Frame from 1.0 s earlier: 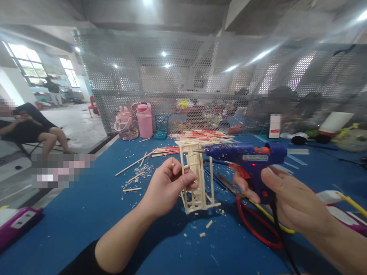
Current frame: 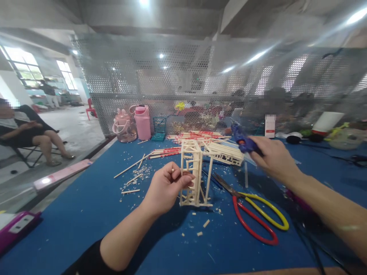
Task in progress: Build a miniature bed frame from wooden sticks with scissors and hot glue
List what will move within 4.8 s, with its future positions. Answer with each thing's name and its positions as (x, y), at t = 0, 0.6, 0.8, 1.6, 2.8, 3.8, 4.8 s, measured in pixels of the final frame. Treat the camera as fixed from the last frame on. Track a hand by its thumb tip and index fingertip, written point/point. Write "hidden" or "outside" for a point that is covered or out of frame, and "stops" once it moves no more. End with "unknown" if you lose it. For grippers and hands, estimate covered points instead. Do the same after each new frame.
wooden stick bed frame: (194, 177) (203, 175) (203, 177) (203, 177) (203, 177) (198, 186) (192, 188)
blue hot glue gun: (244, 142) (229, 143) (231, 142) (241, 147) stops
short wooden stick piece: hidden hidden hidden hidden (211, 190) (257, 223) (216, 206)
left hand: (194, 176)/(173, 179) (198, 185)/(180, 185) (178, 180)/(170, 180) (213, 240)/(227, 225) (197, 183)/(203, 175) (200, 175)/(198, 178) (201, 191)/(208, 181)
right hand: (249, 149)/(244, 141) (228, 146)/(229, 141) (232, 142)/(233, 134) (217, 250)/(209, 252) (210, 188)/(208, 195) (256, 223)/(256, 227) (220, 210)/(221, 216)

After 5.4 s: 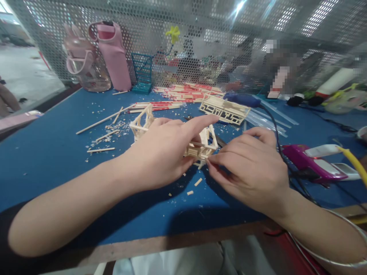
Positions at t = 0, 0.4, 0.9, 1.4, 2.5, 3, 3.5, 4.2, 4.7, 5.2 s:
left hand: (191, 156)/(219, 126) (191, 154)/(217, 125) (191, 153)/(215, 124) (189, 148)/(210, 116) (199, 151)/(226, 107) (204, 149)/(225, 103) (199, 147)/(221, 100) (198, 149)/(224, 99) (189, 149)/(209, 113) (169, 125)/(175, 92)
right hand: (209, 158)/(213, 169) (210, 157)/(213, 168) (212, 154)/(215, 166) (250, 137)/(254, 134) (228, 140)/(223, 111) (233, 144)/(224, 111) (216, 164)/(220, 171) (214, 156)/(217, 165) (221, 152)/(236, 160) (222, 162)/(232, 170)

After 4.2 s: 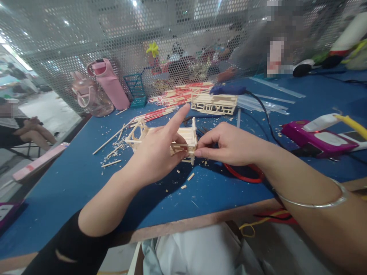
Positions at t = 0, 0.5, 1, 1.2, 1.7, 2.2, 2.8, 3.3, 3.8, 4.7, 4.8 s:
short wooden stick piece: (183, 186) (183, 186) (183, 186) (183, 186) (183, 186) (183, 186) (183, 186) (195, 181) (188, 157) stops
left hand: (183, 150)/(191, 106) (177, 151)/(186, 118) (152, 137)/(151, 110) (128, 126)/(134, 119) (128, 131)/(139, 126) (176, 158)/(183, 145) (173, 151)/(182, 145) (174, 151)/(183, 145) (172, 152)/(182, 143) (186, 150)/(203, 122) (187, 150)/(204, 121)
right hand: (196, 153)/(204, 161) (203, 149)/(218, 153) (205, 157)/(216, 163) (200, 185)/(194, 187) (192, 184)/(188, 190) (195, 155)/(195, 157) (197, 163)/(200, 164) (200, 179)/(198, 182) (197, 155)/(194, 160) stops

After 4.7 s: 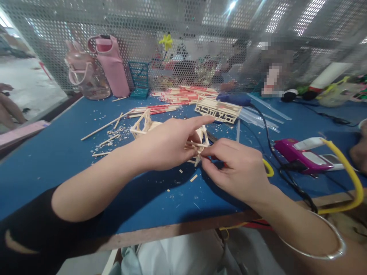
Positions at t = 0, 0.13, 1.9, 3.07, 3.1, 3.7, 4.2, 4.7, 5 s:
left hand: (195, 149)/(217, 123) (196, 149)/(217, 123) (144, 108)/(147, 109) (195, 149)/(212, 108) (195, 149)/(212, 109) (198, 147)/(213, 109) (191, 140)/(201, 108) (142, 85)/(144, 80) (120, 86)/(116, 87)

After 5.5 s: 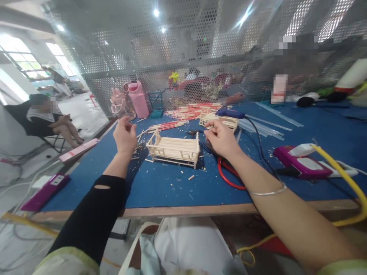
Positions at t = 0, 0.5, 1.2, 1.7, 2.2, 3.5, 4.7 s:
left hand: (134, 125)/(132, 118) (144, 127)/(147, 124) (150, 110)/(152, 109) (203, 120)/(198, 125) (190, 158)/(197, 133) (183, 155)/(194, 127) (179, 156)/(192, 128)
right hand: (206, 132)/(205, 129) (212, 131)/(213, 130) (211, 118)/(217, 118) (211, 116)/(213, 115) (210, 151)/(203, 146) (200, 155)/(192, 147) (200, 156)/(193, 150)

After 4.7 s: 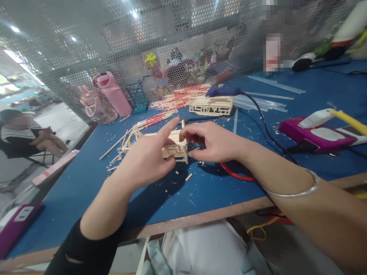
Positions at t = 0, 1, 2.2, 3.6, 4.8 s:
wooden stick bed frame: (161, 145) (164, 140) stops
red and yellow handled scissors: (224, 157) (224, 157) (224, 157) (217, 145) (221, 144)
long thin wooden stick: (115, 145) (115, 145) hidden (117, 132) (96, 156)
left hand: (168, 157)/(177, 119) (121, 123)/(117, 116) (115, 133)/(121, 132) (110, 142)/(114, 144) (137, 160)/(141, 160)
right hand: (193, 152)/(183, 146) (187, 137)/(183, 123) (242, 164)/(233, 158) (227, 155)/(224, 150) (203, 173)/(196, 173)

